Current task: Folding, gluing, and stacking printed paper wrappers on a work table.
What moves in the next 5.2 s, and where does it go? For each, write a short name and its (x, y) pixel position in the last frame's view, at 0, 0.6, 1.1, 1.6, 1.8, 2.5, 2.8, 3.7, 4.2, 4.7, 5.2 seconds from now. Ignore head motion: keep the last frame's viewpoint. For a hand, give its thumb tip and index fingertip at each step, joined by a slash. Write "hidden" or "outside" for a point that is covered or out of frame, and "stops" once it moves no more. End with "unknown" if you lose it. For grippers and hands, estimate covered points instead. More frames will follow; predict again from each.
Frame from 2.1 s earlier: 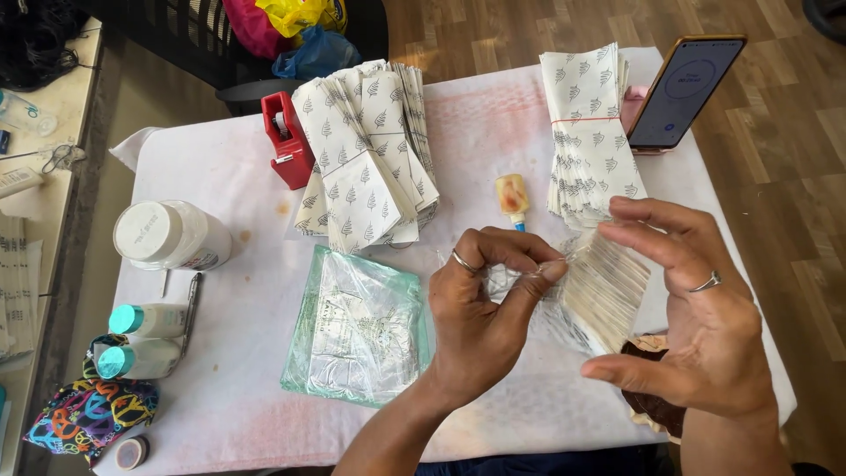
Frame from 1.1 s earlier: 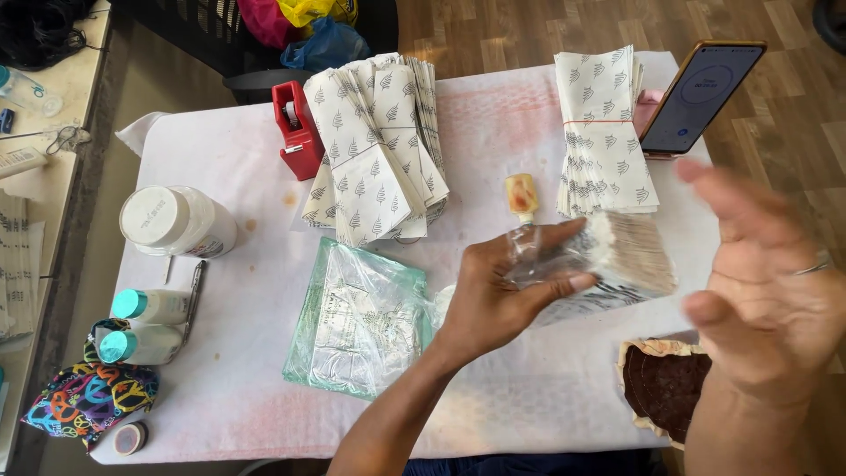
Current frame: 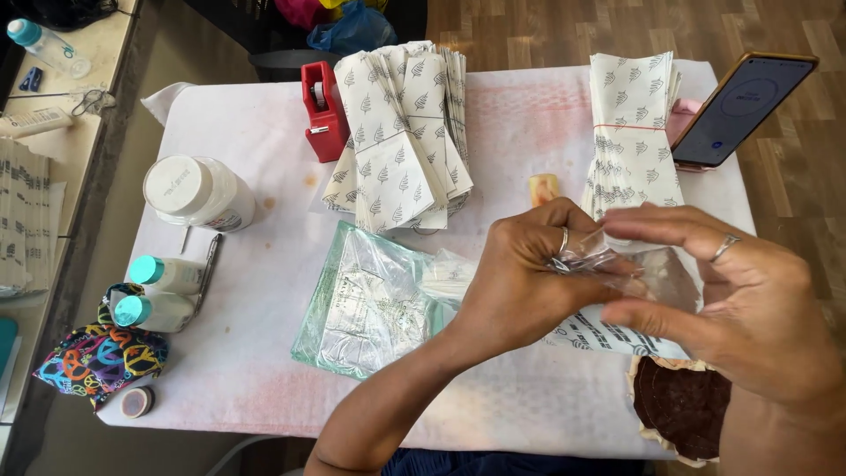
clear plastic pack of printed wrappers: (615, 301) (557, 282) (544, 272) (546, 263) (551, 266) (548, 298) (561, 309) (546, 297) (615, 340) (600, 407) (608, 354)
left hand: (633, 277)/(615, 271) (463, 289)/(457, 253) (466, 250)/(458, 222) (471, 229)/(472, 217) (468, 229)/(471, 232) (474, 244)/(462, 246) (466, 236)/(440, 254) (584, 324)/(600, 313) (578, 344)/(572, 307) (588, 372)/(614, 379) (534, 341)/(543, 286)
right hand: (609, 312)/(618, 231) (668, 294)/(656, 285) (627, 285)/(634, 280) (630, 279)/(635, 271) (639, 282)/(643, 275) (637, 297)/(647, 288) (680, 303)/(692, 302) (650, 303)/(663, 298) (713, 343)/(720, 320) (668, 346)/(646, 331) (655, 291)/(644, 281)

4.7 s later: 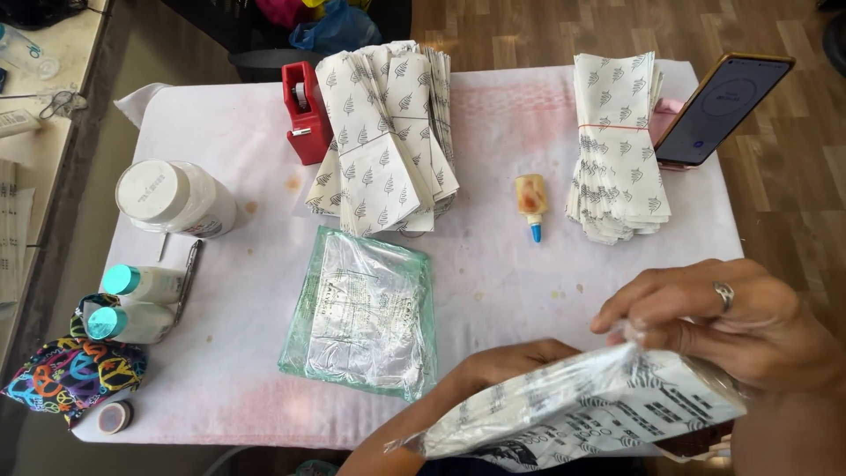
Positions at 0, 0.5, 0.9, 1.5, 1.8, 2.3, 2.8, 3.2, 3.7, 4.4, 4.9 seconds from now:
clear plastic pack of printed wrappers: (582, 407) (583, 354) (583, 360) (491, 338) (530, 290) (504, 168) (481, 103) (476, 113) (467, 59) stops
large pile of banded paper wrappers: (383, 138) (383, 138) (383, 138) (383, 138) (383, 138) (383, 138) (383, 138) (388, 136) (389, 143) (400, 138) (407, 128)
left hand: (571, 372)/(596, 378) (517, 342)/(525, 287) (558, 362)/(599, 275) (556, 313)/(569, 231) (448, 213)/(433, 161) (314, 171)/(311, 167) (327, 158)/(316, 167) (341, 148)/(334, 165) (372, 145)/(349, 155) (392, 143)/(376, 149) (399, 133)/(391, 133)
right hand: (643, 346)/(622, 332) (631, 291)/(620, 282) (619, 296)/(608, 287) (564, 362)/(570, 270) (632, 213)/(623, 197) (564, 75)/(555, 76) (491, 44)/(488, 42) (474, 64)/(479, 50) (417, 112)/(458, 124) (403, 113)/(445, 122) (379, 88)/(432, 102)

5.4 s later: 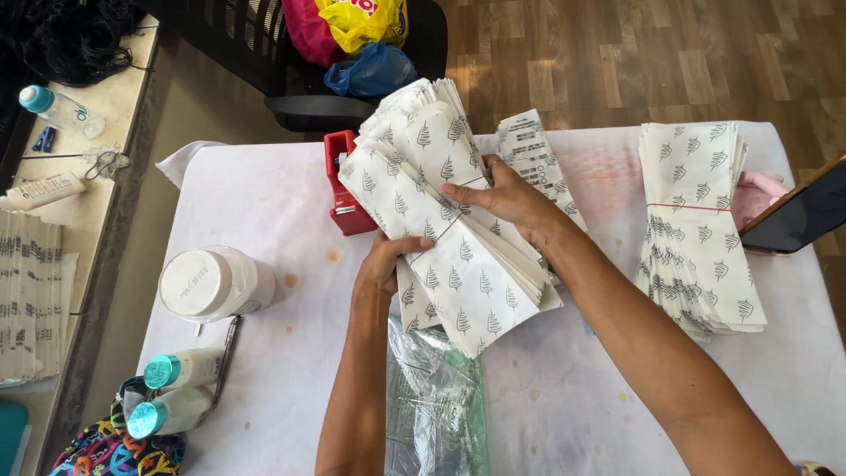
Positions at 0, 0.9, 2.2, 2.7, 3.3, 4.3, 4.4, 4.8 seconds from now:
large pile of banded paper wrappers: (447, 216) (539, 202) (417, 198) (411, 204) stops
green bag of clear plastic sleeves: (434, 403) (434, 403) (434, 403) (409, 404) (376, 430) (257, 440) (257, 440) (280, 421)
left hand: (433, 243)/(413, 215) (532, 207)/(501, 189) (407, 192)/(336, 148) (351, 369)/(317, 358) (321, 422)/(311, 417) (386, 350)/(382, 341) (305, 395)/(287, 390) (271, 456)/outside
right hand: (441, 187)/(466, 168) (546, 165)/(561, 168) (469, 197)/(466, 189) (470, 358)/(487, 329) (424, 399)/(425, 374) (624, 403)/(619, 394) (606, 398)/(602, 391) (512, 394)/(508, 382)

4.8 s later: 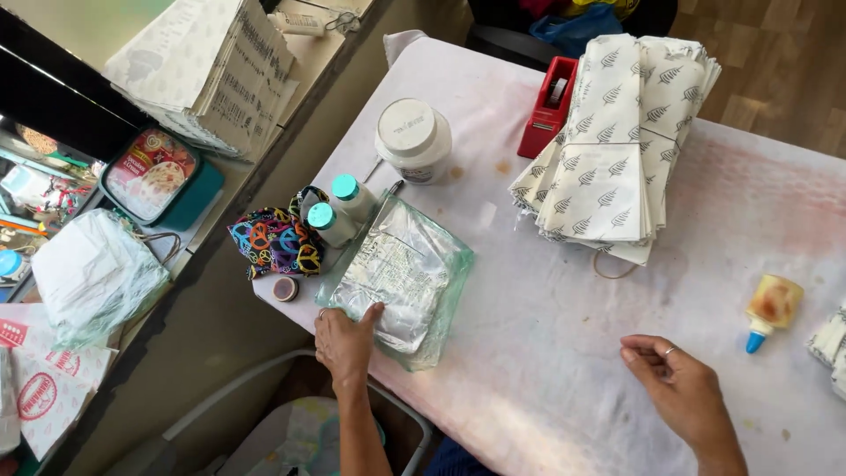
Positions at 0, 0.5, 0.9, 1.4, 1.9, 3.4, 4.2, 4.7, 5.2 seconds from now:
green bag of clear plastic sleeves: (399, 280) (431, 247) (478, 47) (472, 96) stops
brown rubber band: (615, 262) (615, 262) (615, 262) (614, 269) (717, 310) (473, 166) stops
stack of leaf-print paper wrappers: (831, 346) (831, 346) (831, 346) (831, 346) (831, 346) outside (761, 369) (633, 462) (627, 431)
red rubber band: outside outside outside outside outside outside (713, 333) (620, 283) (545, 242)
left hand: (378, 305)/(342, 321) (397, 213)/(365, 235) (447, 23)/outside (446, 72)/(453, 56) (614, 131)/(628, 112) (728, 239)/(740, 212) (735, 420)/(719, 345) (574, 453)/(634, 424) (574, 401)/(641, 388)
right hand: (631, 356)/(627, 348) (632, 353)/(623, 345) (632, 353)/(624, 345) (617, 288)/(620, 273) (715, 288)/(712, 289) outside (783, 360)/(784, 350) unknown

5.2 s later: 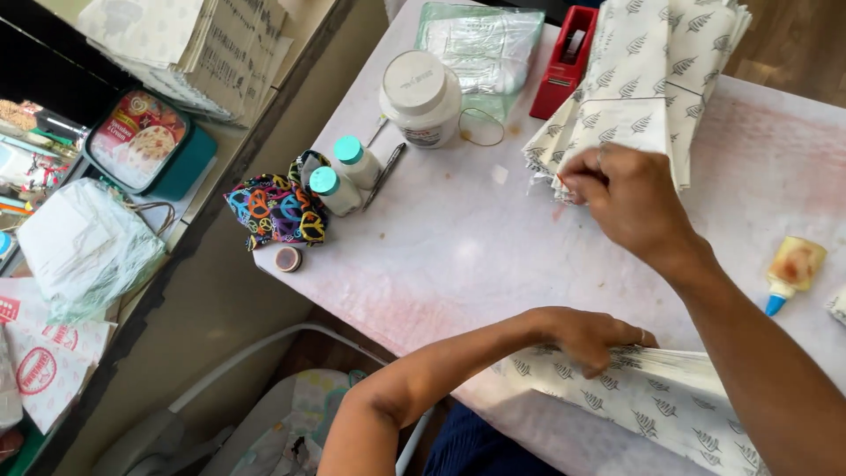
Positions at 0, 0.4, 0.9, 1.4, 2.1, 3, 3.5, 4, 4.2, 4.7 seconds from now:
stack of leaf-print paper wrappers: (641, 397) (645, 382) (638, 372) (634, 356) (651, 366) stops
red rubber band: (558, 209) (492, 140) stops
left hand: (588, 368)/(655, 354) (607, 379)/(650, 333) (584, 393)/(645, 317) (590, 380)/(637, 302) (611, 387)/(653, 317) (354, 302)/(356, 298) (360, 302)/(365, 289) (383, 286)/(341, 277) (580, 343)/(574, 284) (592, 375)/(616, 316)
right hand: (569, 181)/(565, 182) (561, 102)/(559, 84) (771, 193)/(768, 169) (669, 435)/(680, 308) (700, 452)/(720, 346) outside outside outside (841, 457)/outside (732, 418)/(813, 407)

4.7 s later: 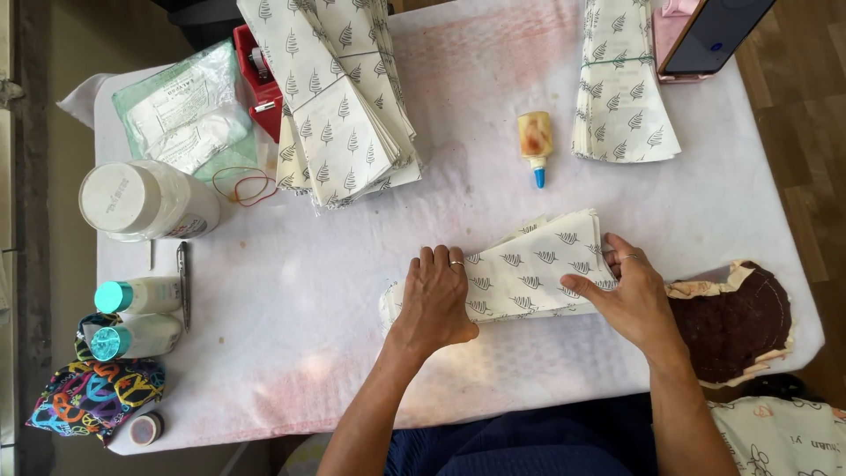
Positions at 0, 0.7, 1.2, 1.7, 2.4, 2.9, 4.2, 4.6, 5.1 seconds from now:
stack of leaf-print paper wrappers: (505, 278) (499, 282) (510, 245) (502, 255) (502, 255) (502, 255) (508, 245) (507, 249) (509, 260)
green-banded bundle of paper wrappers: (620, 74) (620, 74) (620, 74) (622, 72) (564, 12) (506, 61) (506, 52) stops
small glue bottle with blue tip: (535, 140) (529, 125) (695, 123) (705, 143) (701, 146) (705, 154) (766, 293) (772, 318) (681, 419)
brown cloth pad with cream trim: (726, 325) (726, 325) (726, 325) (726, 325) (726, 325) (726, 325) (726, 325) (726, 325) (657, 461)
left hand: (464, 326)/(454, 265) (443, 320)/(450, 267) (488, 301)/(467, 212) (613, 113)/(575, 106) (515, 50)/(528, 38) (448, 40)/(464, 32) (465, 294)/(443, 246) (465, 293)/(454, 237) outside/(626, 448)
right hand: (564, 289)/(612, 237) (532, 149)/(552, 110) (686, 116)/(711, 140) (704, 137)/(703, 129) (701, 141)/(701, 131) (704, 148)/(704, 136) (761, 274)/(768, 275) (763, 307)/(775, 313) (688, 401)/(666, 397)

